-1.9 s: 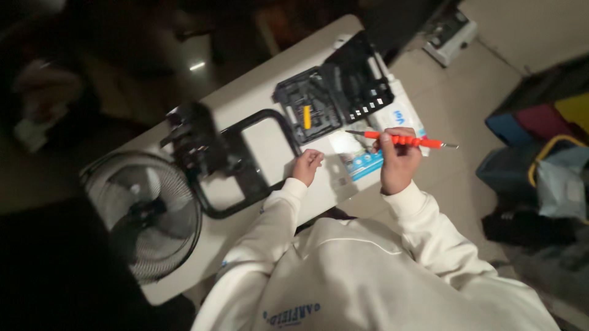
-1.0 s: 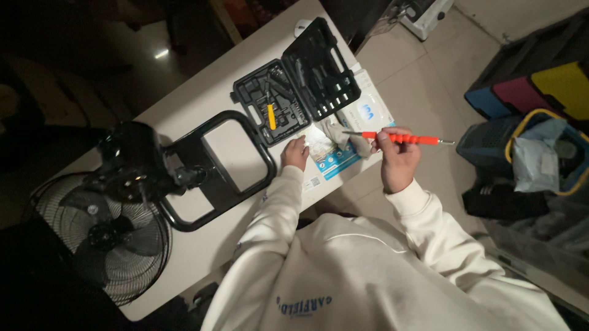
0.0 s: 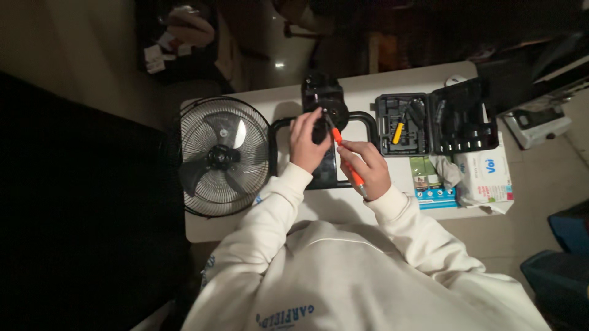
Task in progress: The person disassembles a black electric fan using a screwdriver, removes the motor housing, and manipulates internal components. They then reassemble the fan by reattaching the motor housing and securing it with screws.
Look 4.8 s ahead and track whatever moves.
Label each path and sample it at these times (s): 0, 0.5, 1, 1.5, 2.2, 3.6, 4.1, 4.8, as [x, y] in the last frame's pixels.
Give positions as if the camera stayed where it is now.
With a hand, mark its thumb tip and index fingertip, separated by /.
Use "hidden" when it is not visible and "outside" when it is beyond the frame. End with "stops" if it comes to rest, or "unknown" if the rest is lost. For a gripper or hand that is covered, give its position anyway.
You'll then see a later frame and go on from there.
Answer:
orange screwdriver: [347, 158] [341, 155] [337, 156] [332, 155] [329, 148] [324, 153] stops
left hand: [328, 133]/[319, 108] [327, 132]/[318, 107] [325, 133]/[321, 114] [326, 133]/[319, 114] [326, 132]/[319, 113] [320, 132]/[315, 117] [319, 133]/[313, 114] [316, 139]/[318, 120]
right hand: [344, 159]/[340, 146] [340, 155]/[333, 144] [338, 159]/[329, 144] [337, 162]/[323, 146] [333, 152]/[324, 139] [326, 161]/[317, 147] [323, 153]/[320, 147] [325, 156]/[312, 146]

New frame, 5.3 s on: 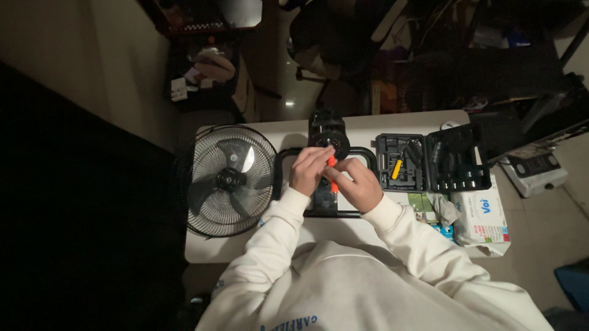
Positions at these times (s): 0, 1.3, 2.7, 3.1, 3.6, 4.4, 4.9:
orange screwdriver: [333, 174] [335, 173] [336, 176] [340, 178] [345, 175] [372, 188] [511, 208]
left hand: [325, 164]/[333, 147] [330, 165]/[336, 153] [337, 160]/[334, 152] [329, 167]/[337, 151] [322, 150]/[334, 138] [338, 151]/[337, 140] [405, 192]/[405, 187]
right hand: [331, 178]/[327, 168] [336, 188]/[332, 177] [336, 182]/[331, 171] [338, 187]/[331, 174] [341, 181]/[338, 170] [359, 182]/[364, 176] [515, 201]/[507, 200]

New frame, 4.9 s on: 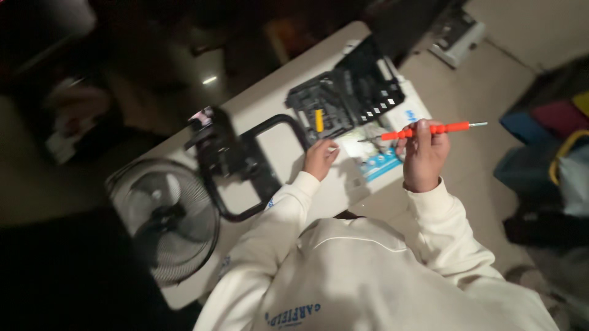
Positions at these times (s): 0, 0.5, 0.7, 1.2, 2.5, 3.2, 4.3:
orange screwdriver: [423, 131] [448, 140] [442, 134] [439, 138] [275, 186] [252, 185] [251, 187]
left hand: [338, 151]/[336, 146] [336, 159]/[335, 158] [337, 158]/[336, 158] [343, 158]/[336, 150] [247, 165]/[248, 155] [240, 154]/[239, 145] [238, 156]/[237, 147]
right hand: [424, 123]/[418, 124] [449, 133]/[442, 137] [442, 129]/[437, 131] [438, 133]/[432, 135] [274, 193]/[268, 186] [260, 191]/[244, 186] [261, 193]/[242, 188]

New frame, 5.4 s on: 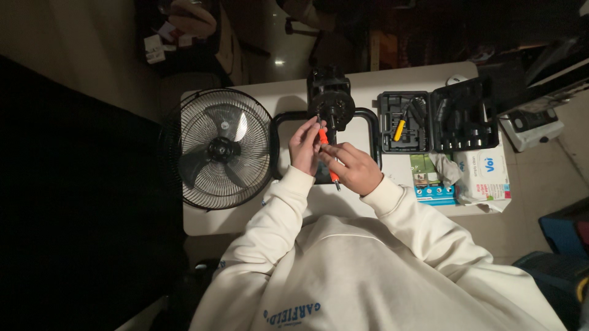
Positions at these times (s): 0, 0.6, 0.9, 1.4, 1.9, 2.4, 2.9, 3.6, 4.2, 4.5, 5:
orange screwdriver: [329, 155] [326, 155] [322, 154] [329, 157] [326, 161] [328, 161] [329, 157] [329, 159] [332, 161] [336, 159] [340, 160]
left hand: [316, 126]/[317, 118] [314, 126]/[317, 120] [313, 130]/[320, 135] [317, 131]/[326, 135] [320, 133]/[328, 137] [318, 135]/[324, 137] [315, 131]/[313, 120] [316, 132]/[319, 121] [318, 121]/[316, 118] [316, 123]/[315, 118] [316, 130]/[320, 118]

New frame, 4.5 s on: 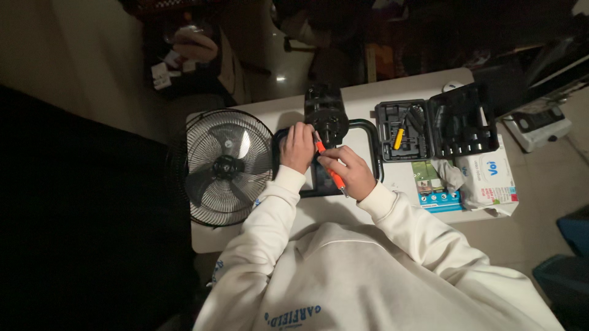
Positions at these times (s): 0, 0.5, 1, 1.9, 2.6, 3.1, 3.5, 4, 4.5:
orange screwdriver: [330, 166] [334, 167] [349, 166] [364, 161] [378, 156] [490, 160] [524, 212] [515, 210] [516, 208]
left hand: [311, 133]/[310, 129] [312, 140]/[314, 129] [313, 136]/[313, 128] [309, 132]/[308, 128] [305, 141]/[303, 137] [365, 184]/[365, 183] [398, 194]/[397, 192] [398, 195]/[398, 194] [407, 197]/[406, 194]
right hand: [330, 170]/[321, 158] [330, 171]/[325, 160] [339, 163]/[338, 157] [352, 157]/[354, 152] [367, 150]/[371, 146] [484, 156]/[492, 153] [517, 207]/[520, 205] [507, 207]/[512, 204] [510, 205]/[514, 203]

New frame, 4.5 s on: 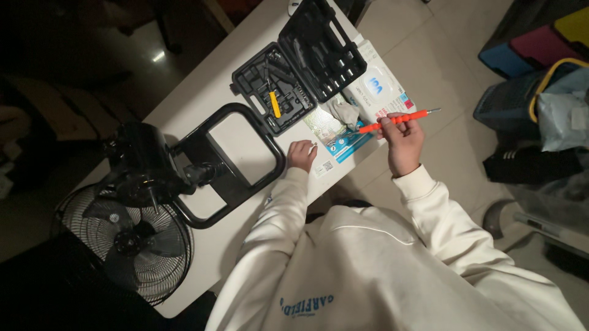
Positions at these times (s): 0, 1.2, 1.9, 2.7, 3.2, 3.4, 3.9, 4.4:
orange screwdriver: [393, 120] [372, 114] [212, 164] [226, 177] [328, 119] [376, 126] [404, 132] [385, 126]
round black motor cover: [146, 187] [146, 187] [146, 187] [160, 209] [250, 187] [283, 174] [286, 163] [293, 168]
left hand: [315, 148]/[312, 146] [309, 142]/[304, 141] [165, 200]/[145, 197] [188, 207]/[169, 202] [253, 185]/[250, 176] [283, 173]/[279, 163] [286, 164]/[274, 159] [292, 174]/[277, 168]
right hand: [386, 121]/[390, 116] [367, 116]/[367, 113] [196, 168]/[189, 153] [207, 195]/[204, 174] [315, 114]/[312, 109] [364, 116]/[363, 111] [393, 124]/[391, 119] [377, 116]/[372, 113]

